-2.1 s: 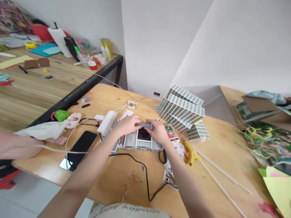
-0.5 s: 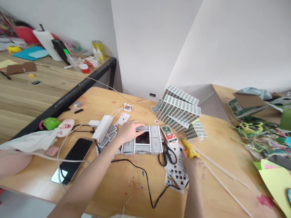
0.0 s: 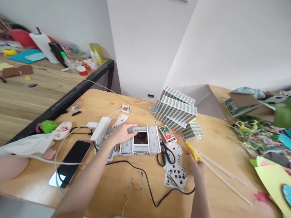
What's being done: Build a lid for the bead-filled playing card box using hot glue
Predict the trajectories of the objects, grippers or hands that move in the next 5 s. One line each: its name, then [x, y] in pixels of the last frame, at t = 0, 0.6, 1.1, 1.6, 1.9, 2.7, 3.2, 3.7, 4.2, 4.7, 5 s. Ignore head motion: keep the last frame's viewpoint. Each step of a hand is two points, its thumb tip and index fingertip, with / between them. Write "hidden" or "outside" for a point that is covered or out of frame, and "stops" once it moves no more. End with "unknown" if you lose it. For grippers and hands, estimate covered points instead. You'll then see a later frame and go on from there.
yellow hot glue gun: [193, 151] [212, 157] [183, 142] [168, 133] [165, 133] [149, 129] [144, 132] [142, 136] [139, 135] stops
bead-filled playing card box: [140, 140] [141, 132] [142, 136] stops
folded gray playing card strip: [140, 129] [133, 125] [134, 128] [134, 129] [135, 129] [135, 129] [133, 131] stops
left hand: [137, 132]/[139, 126] [133, 128]/[131, 124] [135, 132]/[134, 126] [135, 133]/[134, 127] [136, 133]/[134, 128] stops
right hand: [189, 155]/[189, 161] [196, 153]/[198, 154] [174, 144]/[174, 143] [162, 136]/[162, 138] [158, 137]/[162, 144] [148, 132]/[149, 135] [146, 136]/[147, 136] [150, 140]/[148, 140] [147, 139]/[145, 139] [147, 137]/[146, 138] [147, 136]/[146, 136]

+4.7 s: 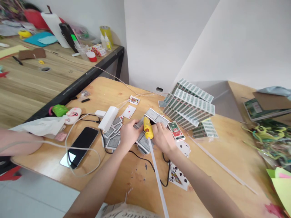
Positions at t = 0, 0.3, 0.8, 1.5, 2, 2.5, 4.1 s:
yellow hot glue gun: [148, 127] [148, 127] [149, 127] [153, 129] [172, 118] [153, 117] hidden
bead-filled playing card box: [149, 131] [149, 131] [149, 130] [150, 131] [150, 130] [149, 132] [140, 129]
left hand: [143, 125]/[140, 122] [143, 125]/[140, 122] [143, 125]/[140, 122] [142, 125]/[140, 123] [142, 125]/[140, 122] [142, 125]/[140, 122] [157, 125]/[156, 118]
right hand: [155, 131]/[154, 132] [155, 130]/[154, 130] [157, 131]/[156, 131] [160, 133]/[160, 134] [165, 123]/[164, 120] [154, 124]/[155, 120] unknown

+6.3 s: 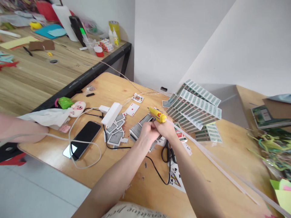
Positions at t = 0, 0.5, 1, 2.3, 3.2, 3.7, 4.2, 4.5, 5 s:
yellow hot glue gun: hidden [159, 116] [180, 122] [177, 133] [178, 148] [188, 139] [180, 132] [179, 132] [176, 122]
bead-filled playing card box: [142, 128] [142, 128] [146, 126] [149, 129] [150, 125] stops
folded gray playing card strip: hidden hidden hidden [143, 117] [144, 109] [140, 112] [144, 111] [146, 110] [149, 108]
left hand: [156, 126]/[157, 116] [158, 126]/[158, 115] [160, 128]/[156, 113] [143, 120]/[146, 115] [144, 115]/[145, 106] [142, 116]/[141, 109] [173, 146]/[171, 149] [161, 135]/[157, 144] [150, 112]/[150, 104]

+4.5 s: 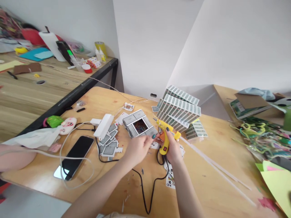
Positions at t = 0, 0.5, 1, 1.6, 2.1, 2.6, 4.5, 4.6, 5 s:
yellow hot glue gun: [167, 133] [164, 124] [158, 122] [154, 123] [157, 119] [157, 119] [165, 126] [166, 126] [170, 126]
left hand: [152, 138]/[149, 147] [140, 119]/[140, 111] [140, 119]/[140, 115] [140, 118]/[140, 114] [140, 118]/[140, 114] [140, 118]/[140, 114] [141, 119]/[143, 118] [142, 118]/[143, 119] [143, 119]/[146, 118]
right hand: [166, 130]/[162, 134] [160, 123]/[158, 128] [156, 124]/[158, 127] [153, 126]/[156, 127] [154, 122]/[155, 125] [154, 120]/[156, 124] [161, 128]/[164, 134] [162, 127]/[164, 133] [166, 127]/[167, 134]

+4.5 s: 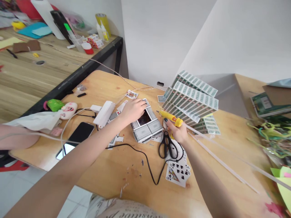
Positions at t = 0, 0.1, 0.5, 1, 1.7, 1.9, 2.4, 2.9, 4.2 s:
yellow hot glue gun: [171, 119] [172, 119] [176, 120] [176, 120] [178, 122] [182, 125] [223, 150] [189, 139] [176, 136]
left hand: [144, 109]/[147, 108] [145, 108]/[146, 109] [146, 109]/[149, 109] [146, 109]/[149, 108] [146, 109]/[150, 108] [146, 108]/[150, 108] [146, 106]/[149, 106] [140, 105]/[141, 106] [137, 109]/[140, 99]
right hand: [166, 121]/[168, 127] [167, 120]/[169, 127] [172, 121]/[172, 128] [171, 121]/[172, 128] [173, 121]/[172, 127] [178, 123]/[175, 128] [222, 143]/[213, 142] [188, 136]/[180, 137] [176, 135]/[170, 130]

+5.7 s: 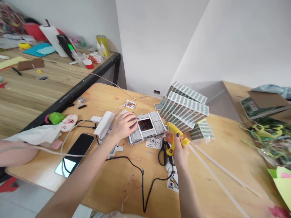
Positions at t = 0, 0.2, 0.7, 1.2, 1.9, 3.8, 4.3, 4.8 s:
yellow hot glue gun: [176, 136] [177, 136] [177, 137] [179, 137] [171, 136] [163, 136] stops
bead-filled playing card box: [145, 127] [146, 127] [146, 127] [144, 128] [147, 131] hidden hidden [146, 133]
folded gray playing card strip: [134, 120] [134, 120] [140, 118] hidden hidden hidden hidden hidden
left hand: [136, 124]/[140, 123] [136, 124]/[139, 124] [139, 120]/[139, 116] [133, 125]/[134, 124] [135, 129]/[133, 121] unknown
right hand: [176, 135]/[170, 134] [177, 135]/[170, 134] [177, 135]/[171, 134] [178, 135]/[173, 137] [166, 137]/[164, 143] [161, 136]/[166, 141] [161, 137]/[167, 141] [162, 138]/[168, 143]

